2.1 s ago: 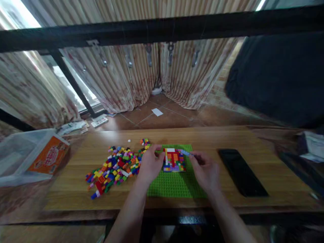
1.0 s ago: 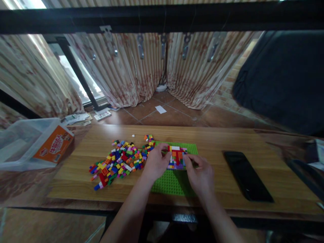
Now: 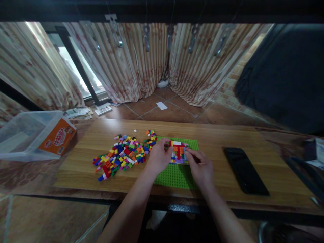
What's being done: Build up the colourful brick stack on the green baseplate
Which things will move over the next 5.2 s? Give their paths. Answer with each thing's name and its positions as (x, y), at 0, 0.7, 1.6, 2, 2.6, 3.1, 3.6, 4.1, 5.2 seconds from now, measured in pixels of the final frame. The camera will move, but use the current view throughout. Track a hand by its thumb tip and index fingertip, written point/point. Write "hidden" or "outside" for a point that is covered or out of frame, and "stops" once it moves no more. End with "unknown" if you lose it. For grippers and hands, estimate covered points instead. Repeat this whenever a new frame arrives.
dark blue brick: hidden hidden hidden hidden hidden (177, 151) (191, 143) (183, 143) (182, 143)
left hand: (171, 148)/(171, 142) (171, 148)/(171, 142) (137, 140)/(140, 138) (136, 147)/(142, 144) (143, 151)/(147, 150) (175, 153)/(179, 153) (171, 146)/(172, 142) stops
right hand: (186, 153)/(184, 151) (184, 153)/(186, 151) (193, 148)/(192, 155) (189, 148)/(188, 153) (189, 147)/(188, 154) (182, 152)/(180, 146) (195, 144)/(191, 142) (188, 144)/(182, 140) (186, 143)/(180, 143)

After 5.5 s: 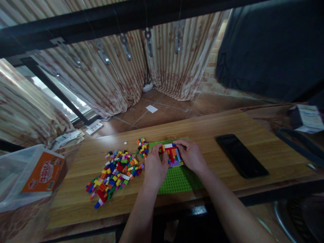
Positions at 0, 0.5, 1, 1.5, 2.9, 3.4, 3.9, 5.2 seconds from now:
left hand: (164, 153)/(164, 145) (135, 149)/(139, 144) (138, 157)/(143, 152) (143, 150)/(146, 149) (163, 147)/(164, 147) (163, 148)/(165, 147) (163, 149)/(165, 147) (150, 148)/(154, 147)
right hand: (178, 143)/(171, 145) (184, 141)/(180, 139) (183, 142)/(180, 141) (184, 141)/(181, 141) (180, 146)/(179, 143) (179, 146)/(178, 143) (178, 146)/(177, 144) (180, 143)/(178, 145)

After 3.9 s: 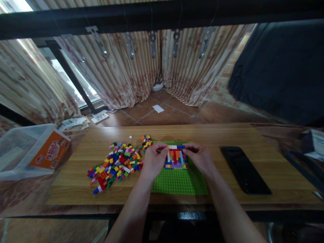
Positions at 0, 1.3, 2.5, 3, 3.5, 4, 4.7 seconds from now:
left hand: (167, 149)/(169, 148) (155, 146)/(158, 146) (128, 157)/(131, 159) (127, 154)/(131, 153) (120, 177)/(129, 176) (128, 174)/(131, 175) (175, 157)/(177, 156)
right hand: (182, 149)/(182, 147) (184, 147)/(181, 148) (186, 147)/(183, 148) (187, 148)/(184, 148) (186, 148)/(183, 148) (186, 146)/(182, 147) (175, 156)/(173, 151)

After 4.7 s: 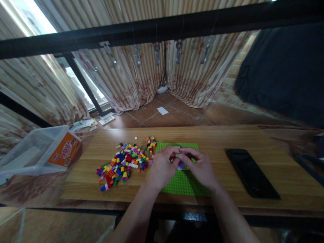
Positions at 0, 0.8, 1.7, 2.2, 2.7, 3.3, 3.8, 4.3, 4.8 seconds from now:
small dark green brick: (177, 155) (187, 150) (185, 150) (186, 149) (184, 150) (186, 151) (187, 151) (187, 151) hidden
left hand: (178, 158)/(181, 157) (171, 155)/(172, 149) (172, 155)/(173, 150) (172, 155)/(173, 150) (172, 156)/(173, 150) (141, 144)/(143, 141) (147, 146)/(150, 146) (156, 143)/(159, 141) (179, 150)/(176, 148)
right hand: (179, 156)/(176, 152) (187, 149)/(186, 148) (183, 149)/(182, 148) (186, 147)/(184, 145) (183, 147)/(181, 146) (184, 145)/(182, 146) (187, 144)/(184, 146) (195, 143)/(192, 142) (177, 153)/(175, 149)

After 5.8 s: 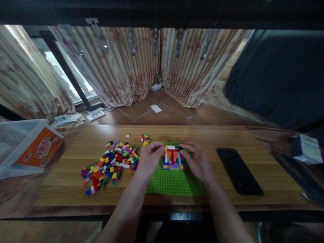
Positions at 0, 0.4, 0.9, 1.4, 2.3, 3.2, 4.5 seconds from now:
left hand: (166, 147)/(166, 147) (164, 148)/(165, 147) (164, 147)/(165, 147) (164, 148)/(165, 147) (148, 142)/(149, 140) (143, 146)/(148, 142) (175, 150)/(178, 153)

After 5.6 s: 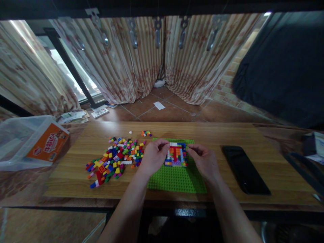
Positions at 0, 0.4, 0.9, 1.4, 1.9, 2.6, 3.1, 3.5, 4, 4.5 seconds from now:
left hand: (169, 145)/(172, 148) (168, 145)/(172, 148) (167, 146)/(172, 148) (168, 148)/(171, 149) (143, 141)/(147, 140) (150, 143)/(154, 143) (176, 149)/(180, 144) (178, 150)/(181, 143) (164, 144)/(166, 140) (163, 145)/(167, 141)
right hand: (187, 148)/(186, 147) (187, 149)/(184, 147) (184, 149)/(185, 145) (182, 147)/(185, 146) (192, 143)/(191, 147) (189, 143)/(188, 146) (181, 150)/(178, 147) (184, 148)/(181, 148) stops

